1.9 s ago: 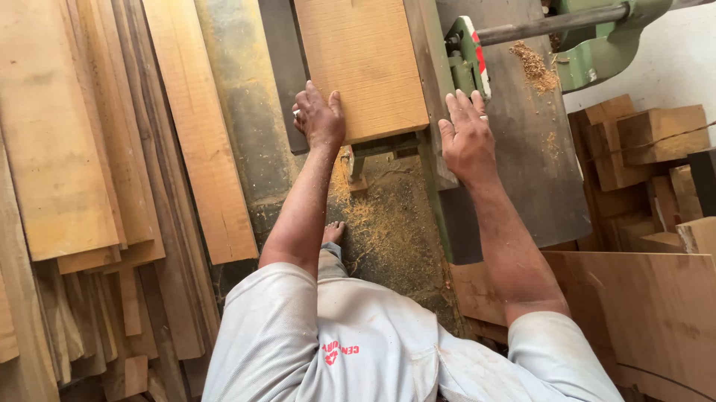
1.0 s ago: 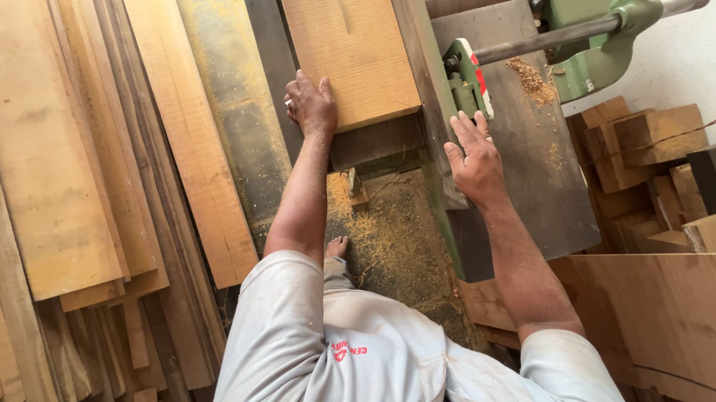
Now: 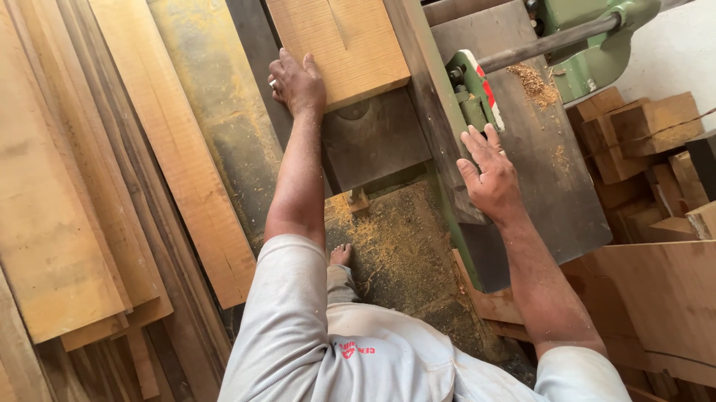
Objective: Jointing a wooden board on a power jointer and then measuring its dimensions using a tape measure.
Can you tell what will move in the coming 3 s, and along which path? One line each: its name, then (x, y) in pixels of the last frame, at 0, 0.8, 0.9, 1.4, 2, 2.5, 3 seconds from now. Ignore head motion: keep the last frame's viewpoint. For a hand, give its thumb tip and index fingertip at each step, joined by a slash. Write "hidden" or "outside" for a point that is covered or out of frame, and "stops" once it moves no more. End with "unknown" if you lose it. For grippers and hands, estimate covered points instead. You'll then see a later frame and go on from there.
thick wooden board: (338, 47) outside outside hidden hidden hidden hidden
narrow wooden plank: hidden hidden hidden (324, 24) (324, 24) (352, 93) (393, 196)
left hand: (309, 58)/(279, 51) outside outside (249, 105)/(230, 115) (294, 133)/(296, 144) (376, 168)/(378, 171) (418, 309)/(410, 293)
right hand: (460, 162)/(464, 134) (465, 149)/(470, 122) (466, 151)/(471, 124) (474, 149)/(482, 127) (448, 255)/(451, 245) (439, 255)/(436, 245) (451, 329)/(431, 311)

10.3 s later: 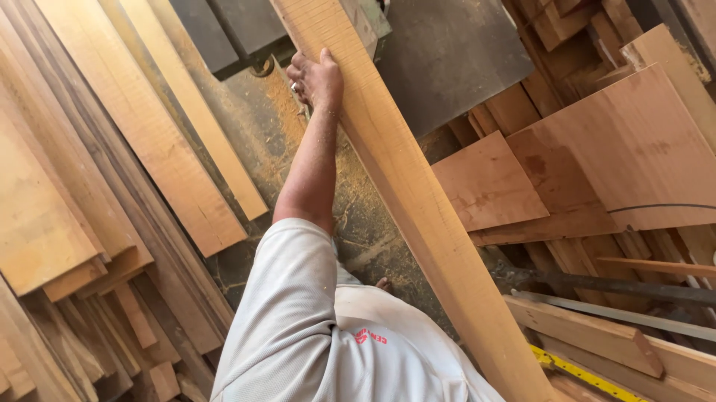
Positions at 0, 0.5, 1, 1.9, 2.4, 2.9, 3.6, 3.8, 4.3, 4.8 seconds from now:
thick wooden board: (408, 195) (406, 199) (401, 193) (386, 155) (372, 137) (356, 105) (348, 102) (340, 96) (321, 64) (321, 56)
left hand: (324, 54)/(296, 57) (365, 126)/(325, 115) (339, 84)/(298, 77) (355, 110)/(316, 94) (346, 93)/(305, 81) (329, 61)/(287, 51) (364, 135)/(323, 123) (355, 121)/(314, 109) (336, 87)/(295, 75) (337, 106)/(309, 95)

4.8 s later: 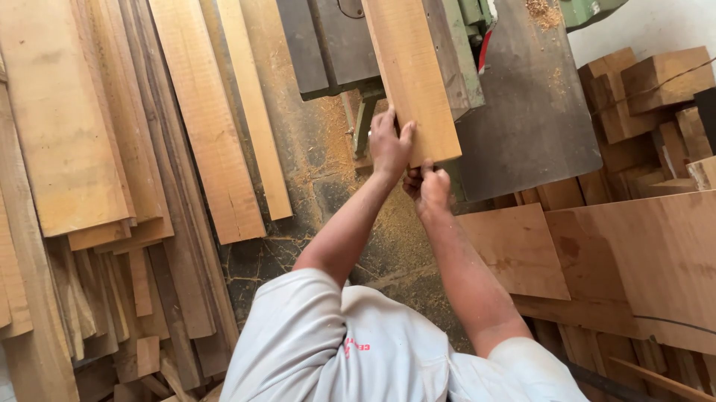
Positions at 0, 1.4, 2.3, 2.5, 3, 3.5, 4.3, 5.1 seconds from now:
thick wooden board: (411, 76) (395, 1) outside outside outside outside hidden hidden
left hand: (410, 126)/(386, 109) (398, 90)/(383, 67) (390, 54)/(375, 43) (375, 54)/(361, 40) (330, 55)/(284, 41) (328, 54)/(283, 41) (325, 53)/(280, 42) (300, 316)/(287, 317)
right hand: (429, 158)/(419, 167) (412, 71)/(412, 71) (412, 44)/(403, 12) (410, 31)/(399, 1) outside outside outside (424, 284)/(422, 266)

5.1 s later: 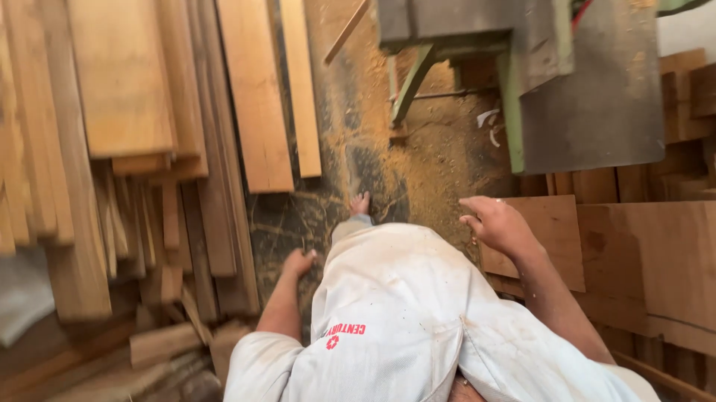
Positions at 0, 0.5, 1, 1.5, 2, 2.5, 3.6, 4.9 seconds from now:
tape measure with green blade: hidden hidden hidden hidden hidden hidden (435, 312) (360, 287)
left hand: (318, 250)/(304, 251) (334, 309)/(330, 310) (308, 319)/(302, 320) (347, 348)/(349, 339) (403, 312)/(393, 307) (399, 312)/(396, 311) (419, 329)/(419, 314) (361, 281)/(360, 274)
right hand: (464, 217)/(464, 201) (451, 283)/(449, 268) (445, 272)/(450, 262) (451, 303)/(455, 292) (500, 298)/(503, 287) (510, 281)/(513, 271) (430, 329)/(423, 302) (470, 258)/(470, 248)

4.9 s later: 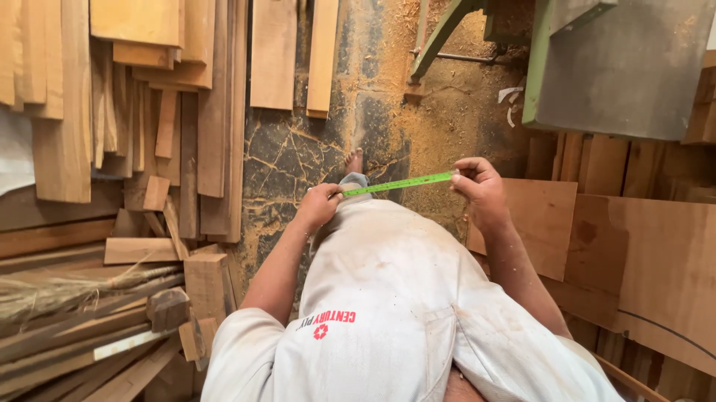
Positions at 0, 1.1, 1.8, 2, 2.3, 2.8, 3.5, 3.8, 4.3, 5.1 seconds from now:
tape measure with green blade: (339, 194) (313, 183) (318, 207) (315, 207) (315, 204) (314, 200) (265, 57) outside outside outside
wide cracked wooden board: hidden hidden hidden hidden hidden hidden outside (449, 35) (444, 59) (440, 60)
left hand: (341, 196)/(341, 190) (313, 182)/(312, 181) (318, 209)/(316, 208) (315, 210)/(314, 208) (317, 206)/(315, 204) (317, 203)/(314, 201) (272, 53)/(272, 50) outside outside outside
right hand: (456, 176)/(459, 166) (423, 165)/(425, 153) (463, 170)/(454, 171) (459, 170)/(453, 171) (460, 178)/(454, 180) (464, 175)/(458, 175) (463, 111)/(463, 110) (469, 145)/(464, 141) (464, 150)/(457, 151) (461, 150)/(458, 150)

